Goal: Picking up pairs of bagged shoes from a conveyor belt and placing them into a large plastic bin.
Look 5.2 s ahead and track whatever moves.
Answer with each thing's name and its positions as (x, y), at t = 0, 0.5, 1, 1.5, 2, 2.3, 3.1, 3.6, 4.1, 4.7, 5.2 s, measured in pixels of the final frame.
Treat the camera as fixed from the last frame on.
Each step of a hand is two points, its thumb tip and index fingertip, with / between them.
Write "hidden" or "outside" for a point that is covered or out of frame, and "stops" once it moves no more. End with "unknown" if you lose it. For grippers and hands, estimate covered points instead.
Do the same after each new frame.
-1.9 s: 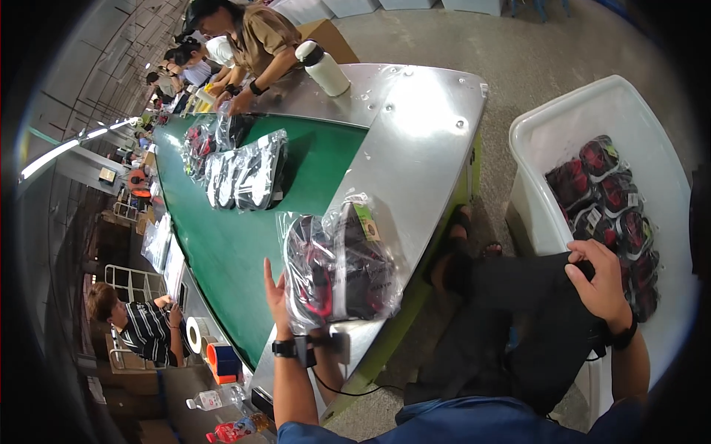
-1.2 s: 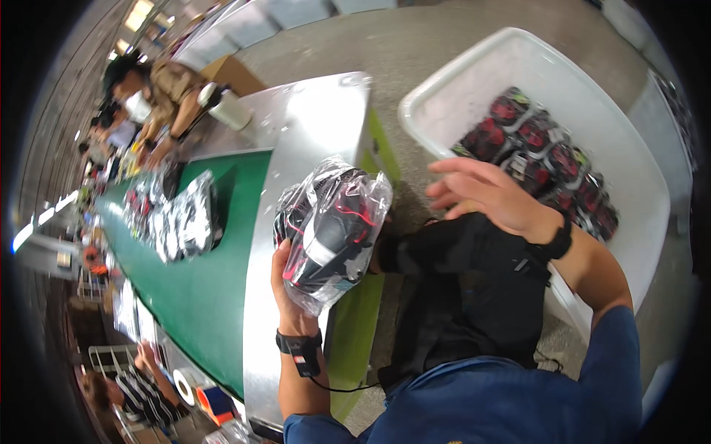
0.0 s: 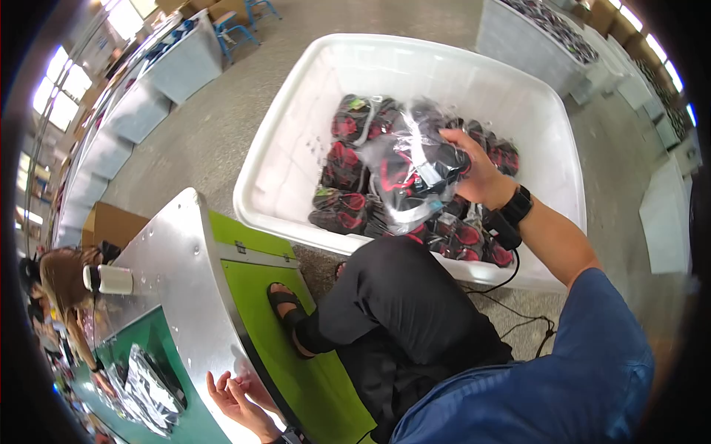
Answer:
bagged pair of black and red shoes: (413, 169) (355, 143) (334, 168) stops
bagged pair of black and red shoes: (156, 388) (156, 388) (156, 388) (156, 388) (156, 388) (156, 388) (156, 388) (174, 361) (177, 403) (241, 414) (263, 371)
left hand: (231, 380)/(211, 371) (243, 380)/(228, 373) (252, 367)/(242, 361) (244, 363)/(236, 354) (239, 362)/(234, 353) (237, 362)/(231, 353) (207, 369)/(196, 367) (167, 372)/(170, 383) (196, 414)/(190, 425) (235, 440)/(214, 430) (239, 397)/(223, 378)
right hand: (443, 135)/(425, 146) (373, 138)/(376, 142) (340, 205)/(336, 203) (308, 294)/(302, 288) (322, 277)/(324, 278) (319, 275)/(321, 277) (320, 270)/(322, 271) (318, 284)/(319, 282) (319, 298)/(319, 291) (303, 308)/(305, 301) (261, 351)/(269, 336)

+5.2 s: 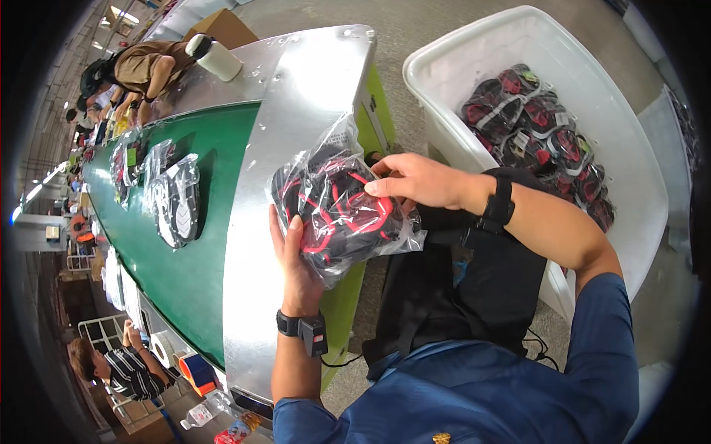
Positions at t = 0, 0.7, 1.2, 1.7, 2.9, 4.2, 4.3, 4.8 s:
bagged pair of black and red shoes: (342, 211) (337, 191) (332, 188) (349, 187) (520, 145) (526, 152) stops
bagged pair of black and red shoes: (177, 201) (177, 201) (177, 201) (177, 201) (177, 201) (196, 223) (199, 225) (294, 221)
left hand: (296, 220)/(284, 197) (290, 213)/(277, 181) (294, 220)/(269, 182) (291, 225)/(281, 180) (280, 207)/(295, 184) (208, 235)/(194, 247) (214, 241)/(198, 250) (277, 253)/(268, 263)
right hand: (369, 188)/(370, 185) (390, 185)/(376, 165) (399, 173)/(369, 150) (382, 179)/(375, 143) (542, 163)/(536, 172) (479, 238)/(466, 217) (471, 237)/(458, 217) (326, 192)/(337, 194)

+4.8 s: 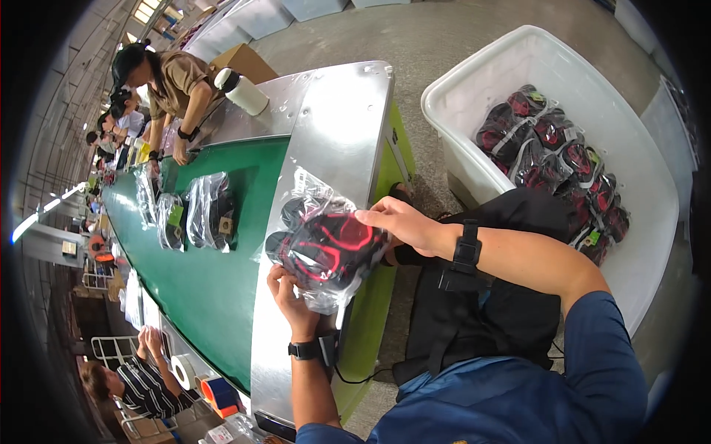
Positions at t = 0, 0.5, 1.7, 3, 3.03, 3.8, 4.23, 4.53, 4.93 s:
bagged pair of black and red shoes: (325, 246) (330, 247) (347, 236) (564, 206) stops
bagged pair of black and red shoes: (209, 211) (209, 211) (209, 211) (209, 211) (209, 211) (209, 211) (209, 211) (209, 211) (250, 213)
left hand: (308, 278)/(299, 287) (309, 277)/(303, 271) (305, 279)/(285, 262) (301, 270)/(290, 261) (298, 274)/(286, 264) (300, 271)/(291, 264) (299, 276)/(298, 273) (308, 268)/(296, 257) (226, 222)/(219, 227)
right hand: (357, 217)/(365, 221) (352, 263)/(365, 226) (381, 212)/(378, 207) (531, 208)/(532, 199) (522, 205)/(522, 196) (506, 194)/(501, 179) (524, 180)/(523, 165) (530, 173)/(532, 153) (533, 138)/(527, 114)

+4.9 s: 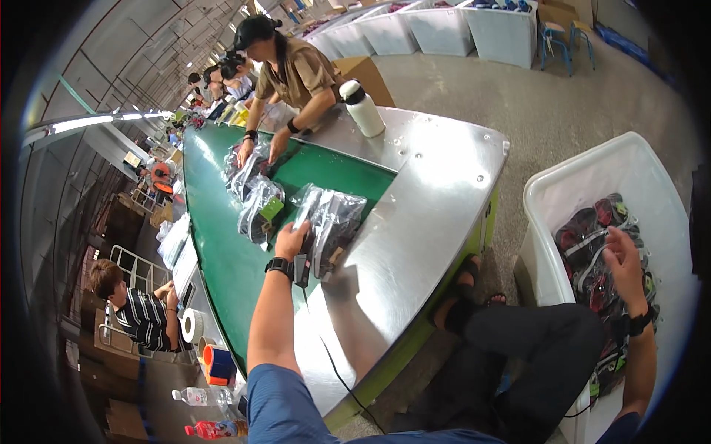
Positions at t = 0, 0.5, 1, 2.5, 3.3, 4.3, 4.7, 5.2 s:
bagged pair of black and red shoes: (327, 228) (313, 246) (351, 288) (622, 293) (614, 362) (608, 359) (606, 359) (630, 346)
left hand: (300, 225)/(291, 225) (298, 270)/(292, 262) (289, 305)/(295, 290) (382, 277)/(376, 256) (380, 275)/(377, 260) (388, 273)/(377, 269) (387, 273)/(381, 269) (399, 275)/(395, 266)
right hand: (605, 256)/(608, 230) (494, 350)/(480, 324) (500, 331)/(490, 304) (643, 315)/(638, 306) (609, 374)/(611, 376) (604, 367)/(613, 368) (602, 369)/(612, 367) (638, 351)/(642, 344)

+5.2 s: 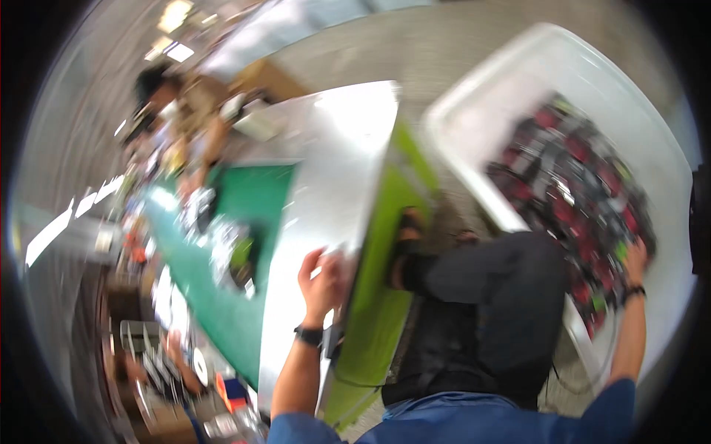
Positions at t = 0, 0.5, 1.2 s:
bagged pair of black and red shoes: (233, 255) (227, 258) (228, 270)
left hand: (322, 262)/(318, 254) (222, 272)/(207, 273) (247, 284)/(241, 290)
right hand: (631, 236)/(632, 228) (599, 192)/(589, 174) (459, 262)/(450, 253)

